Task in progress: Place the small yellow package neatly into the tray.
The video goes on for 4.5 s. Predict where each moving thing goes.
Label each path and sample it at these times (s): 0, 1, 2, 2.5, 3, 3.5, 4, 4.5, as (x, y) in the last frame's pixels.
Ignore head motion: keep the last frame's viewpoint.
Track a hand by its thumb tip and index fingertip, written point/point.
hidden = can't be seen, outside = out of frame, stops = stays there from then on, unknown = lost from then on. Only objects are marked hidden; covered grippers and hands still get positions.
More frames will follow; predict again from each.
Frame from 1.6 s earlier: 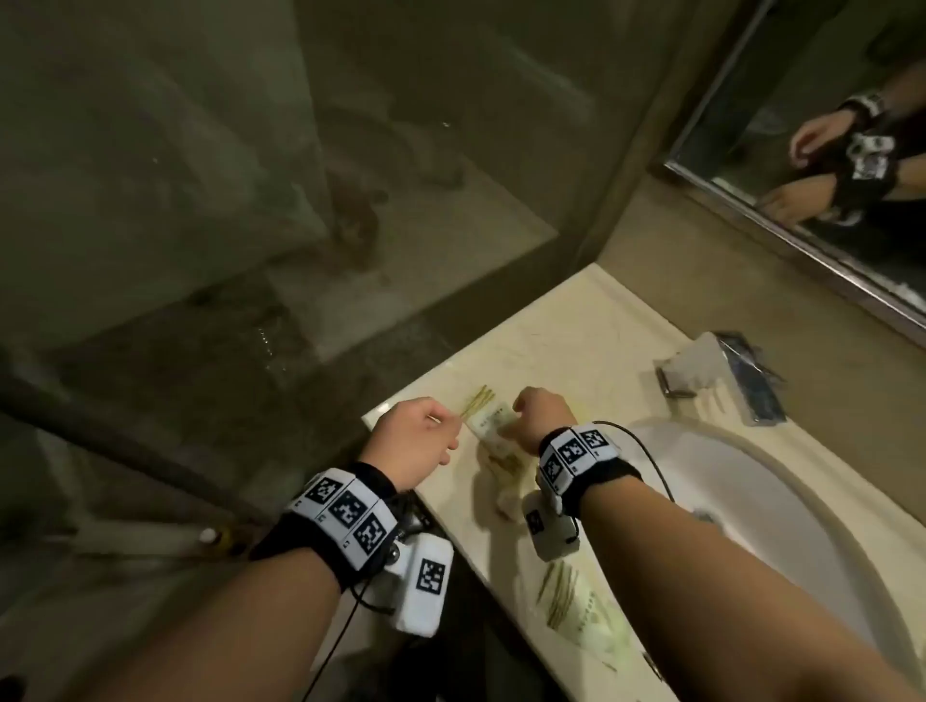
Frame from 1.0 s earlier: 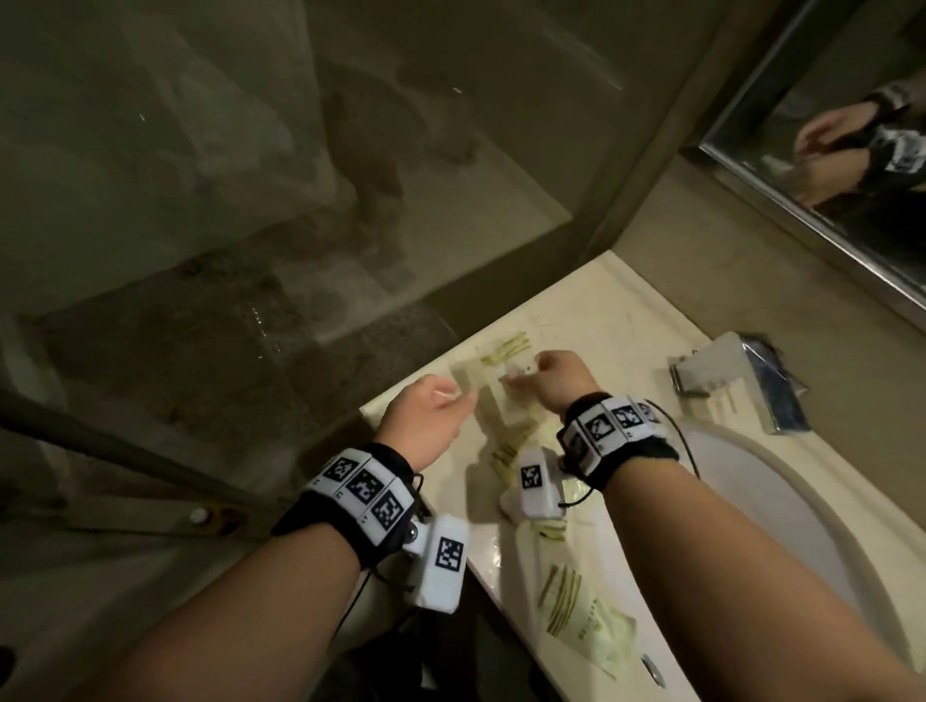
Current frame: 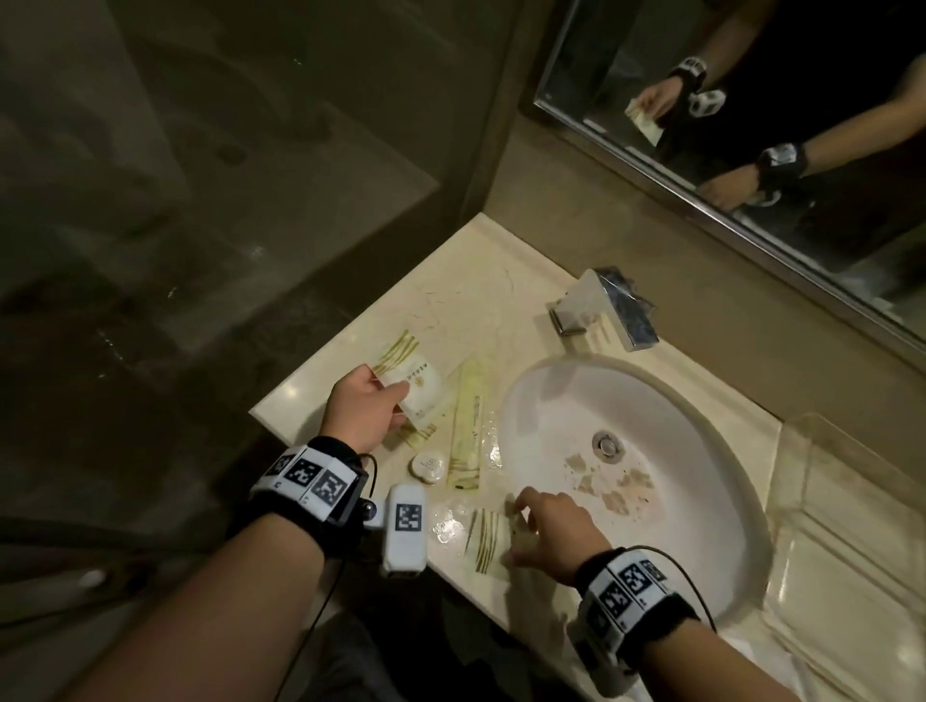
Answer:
small yellow striped packet: (412, 379) (594, 448) (803, 602) (873, 649) (918, 663) (874, 619) hidden hidden
small yellow striped packet: (499, 541) (616, 471) (830, 634) (905, 683) outside (904, 659) (893, 616) (890, 607)
small yellow striped packet: hidden outside outside outside outside outside (906, 672) (909, 671)
left hand: (406, 384)/(406, 379) (573, 469)/(588, 458) (814, 618)/(802, 595) (886, 664)/(876, 639) outside (890, 648)/(877, 622) (862, 626)/(870, 626) (861, 620)/(867, 613)
right hand: (499, 558)/(514, 514) (621, 480)/(638, 481) outside outside outside outside outside/(921, 686) outside/(895, 683)

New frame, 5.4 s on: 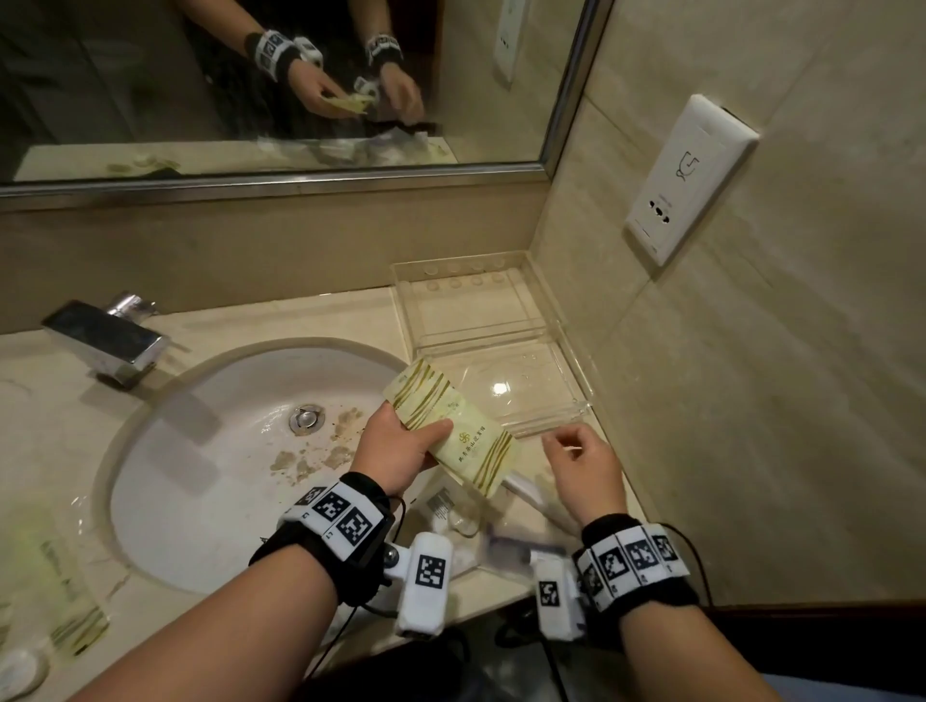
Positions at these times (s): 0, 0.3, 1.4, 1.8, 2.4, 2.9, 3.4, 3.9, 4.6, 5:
small yellow striped packet: (422, 398) (427, 396) (386, 394) (369, 401) hidden hidden hidden hidden hidden hidden
small yellow striped packet: (469, 441) (475, 438) (417, 413) hidden hidden hidden hidden hidden hidden hidden
small yellow striped packet: (581, 485) (575, 484) (445, 423) (433, 432) (489, 409) (494, 368) (482, 368) (473, 367) (466, 359) (467, 356)
left hand: (447, 426)/(435, 407) (453, 423)/(440, 403) (431, 417)/(420, 408) (416, 421)/(414, 415) (472, 403)/(466, 413) (465, 381)/(442, 358) (461, 408)/(461, 390) (461, 413)/(466, 396) (468, 409)/(467, 380) (473, 393)/(472, 378)
right hand: (543, 435)/(545, 433) (582, 501)/(588, 473) (469, 456)/(454, 435) (450, 479)/(431, 451) (501, 411)/(495, 400) (511, 368)/(514, 367) (488, 361)/(514, 352) (486, 380)/(491, 360) (485, 376)/(479, 362) (486, 373)/(481, 362)

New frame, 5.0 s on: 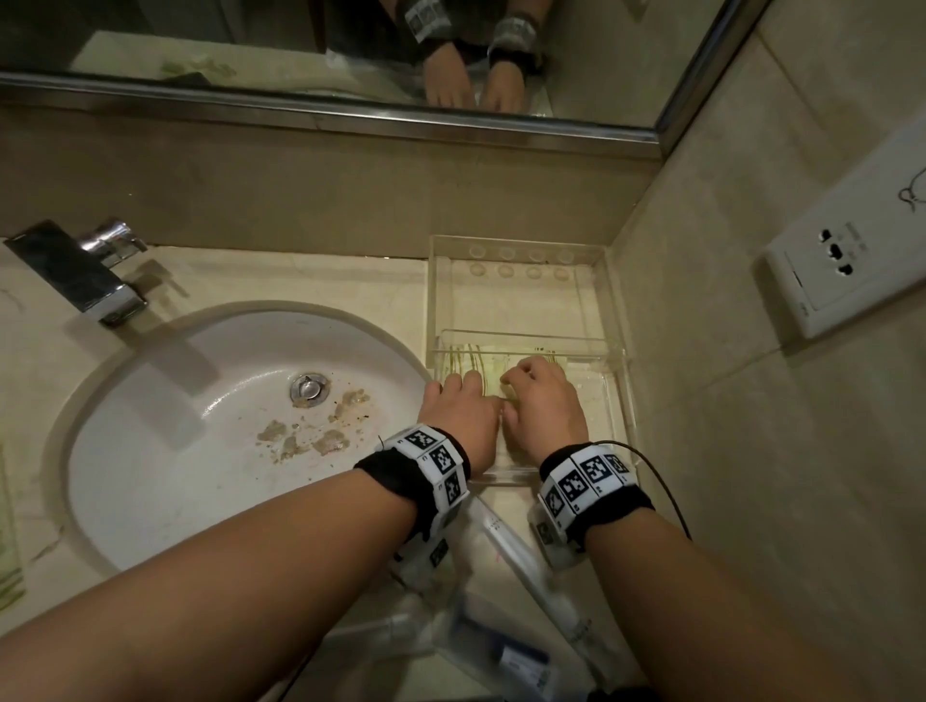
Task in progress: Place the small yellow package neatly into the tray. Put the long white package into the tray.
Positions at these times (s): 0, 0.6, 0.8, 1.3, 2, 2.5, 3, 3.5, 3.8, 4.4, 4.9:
long yellow packet: (7, 543) (7, 543) (7, 543) (7, 543) outside outside (5, 447) (214, 445) (393, 458) (500, 417) (489, 402)
long yellow packet: outside outside outside outside outside outside outside (137, 412) (334, 420) (438, 396) (439, 392)
left hand: (486, 425)/(491, 403) (418, 426)/(417, 408) (362, 467)/(363, 443) (100, 511)/(119, 490) outside outside outside (217, 452)/(221, 451) (401, 454)/(397, 468) (477, 391)/(486, 406) (475, 394)/(475, 400)
right hand: (509, 402)/(507, 385) (449, 476)/(457, 465) (403, 538)/(411, 525) (140, 552)/(159, 532) outside outside (6, 459)/(22, 460) (210, 494)/(244, 451) (397, 503)/(420, 462) (530, 445)/(526, 406) (515, 425)/(511, 387)

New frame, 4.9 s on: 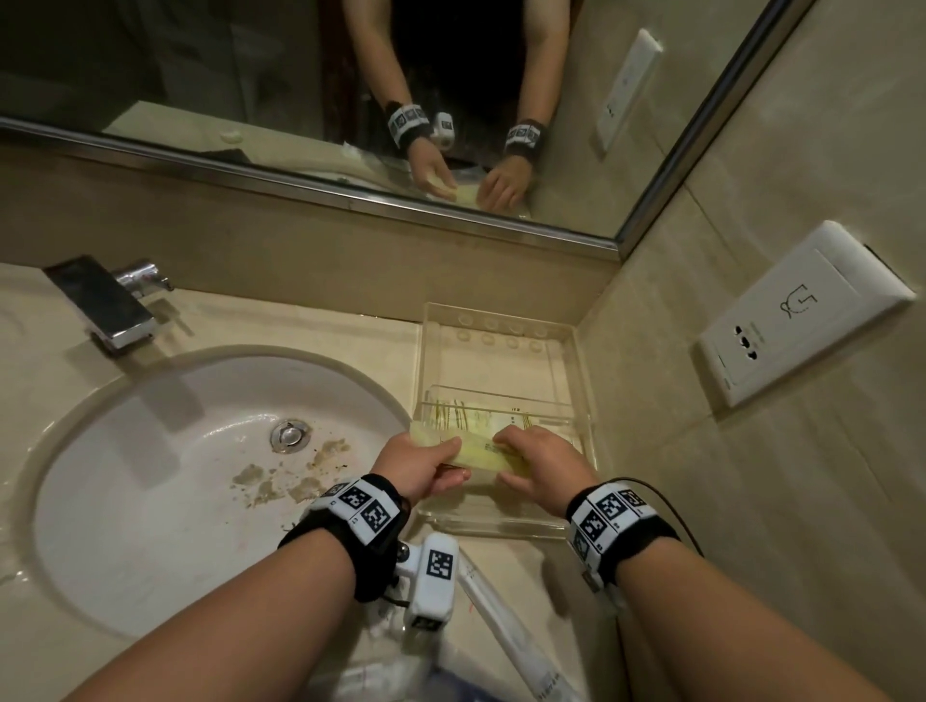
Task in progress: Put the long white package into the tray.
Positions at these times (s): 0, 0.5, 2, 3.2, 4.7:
long yellow packet: (475, 450) (490, 431) (501, 421) (518, 420) (518, 420)
long yellow packet: (431, 437) (464, 423) (475, 402) stops
long white package: (514, 633) (514, 633) (514, 633) (486, 594) (226, 478)
long white package: (362, 680) (362, 680) (362, 680) (362, 680) (299, 679)
left hand: (462, 442)/(460, 448) (467, 446)/(452, 429) (478, 448)/(476, 459) (468, 482)/(466, 481) (204, 432)/(190, 470)
right hand: (495, 474)/(492, 440) (533, 453)/(531, 427) (510, 455)/(518, 456) (493, 645)/(520, 616) outside/(317, 656)

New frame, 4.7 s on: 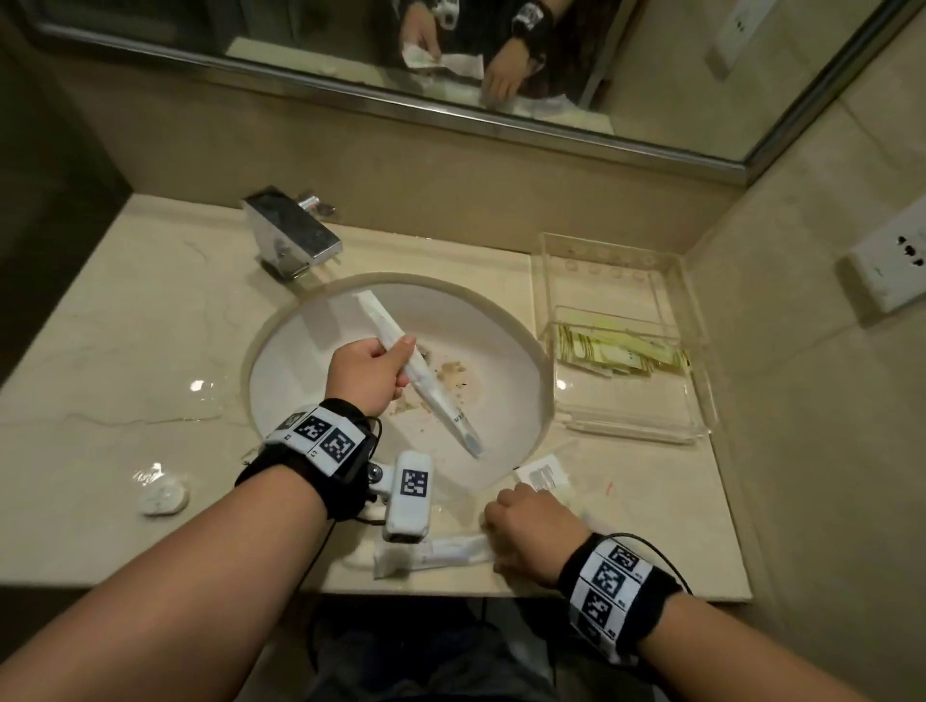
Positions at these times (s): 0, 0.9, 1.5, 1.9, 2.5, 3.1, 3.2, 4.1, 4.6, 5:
long white package: (421, 375) (326, 391) (217, 448) (142, 462) (109, 423) outside outside (558, 353) (684, 367) (719, 331)
long white package: (441, 551) (355, 343) (247, 435) (179, 445) (132, 411) (15, 439) outside (562, 348) (687, 358) (721, 326)
left hand: (410, 334)/(408, 363) (309, 345)/(307, 370) (221, 370)/(228, 395) (148, 377)/(180, 400) (79, 366)/(98, 388) (20, 426)/(26, 444) outside (570, 357)/(576, 366) (697, 370)/(707, 375) (632, 337)/(582, 319)
right hand: (497, 556)/(494, 518) (399, 367)/(391, 375) (244, 397)/(228, 409) (158, 400)/(142, 363) (144, 420)/(148, 430) (50, 475)/(81, 473) (76, 432)/(96, 437) (645, 405)/(640, 398) (748, 363)/(719, 352) (758, 306)/(747, 294)

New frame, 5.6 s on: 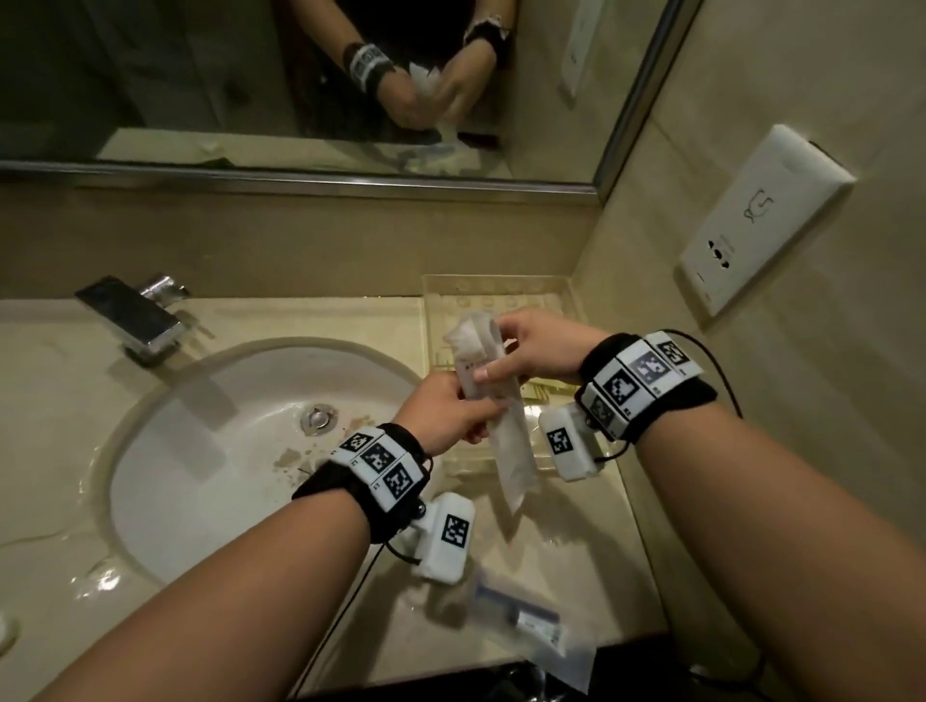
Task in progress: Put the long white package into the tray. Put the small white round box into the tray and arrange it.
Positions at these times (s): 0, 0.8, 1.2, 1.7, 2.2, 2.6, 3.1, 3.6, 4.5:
long white package: (496, 405) (468, 370) (494, 419) (494, 429) (503, 430) (495, 428) (510, 439) (510, 439) hidden
long white package: (501, 405) (470, 368) (496, 418) (496, 428) (504, 430) (496, 427) (512, 437) (512, 437) hidden
translucent pouch with dark razor: (528, 625) (528, 625) (528, 625) (528, 625) (528, 625) (528, 625) (528, 625) (509, 603) (507, 431)
left hand: (502, 406)/(501, 408) (489, 381)/(488, 389) (450, 403)/(449, 407) (458, 427)/(462, 419) (451, 438)/(479, 426) (462, 441)/(480, 437) (477, 443)/(482, 428) (475, 486)/(478, 471) (501, 412)/(495, 407)
right hand: (477, 379)/(469, 365) (501, 403)/(495, 373) (538, 427)/(521, 405) (518, 431)/(519, 423) (522, 420)/(526, 429) (515, 427)/(515, 426) (528, 469)/(533, 464) (517, 628)/(528, 595) (530, 435)/(517, 414)

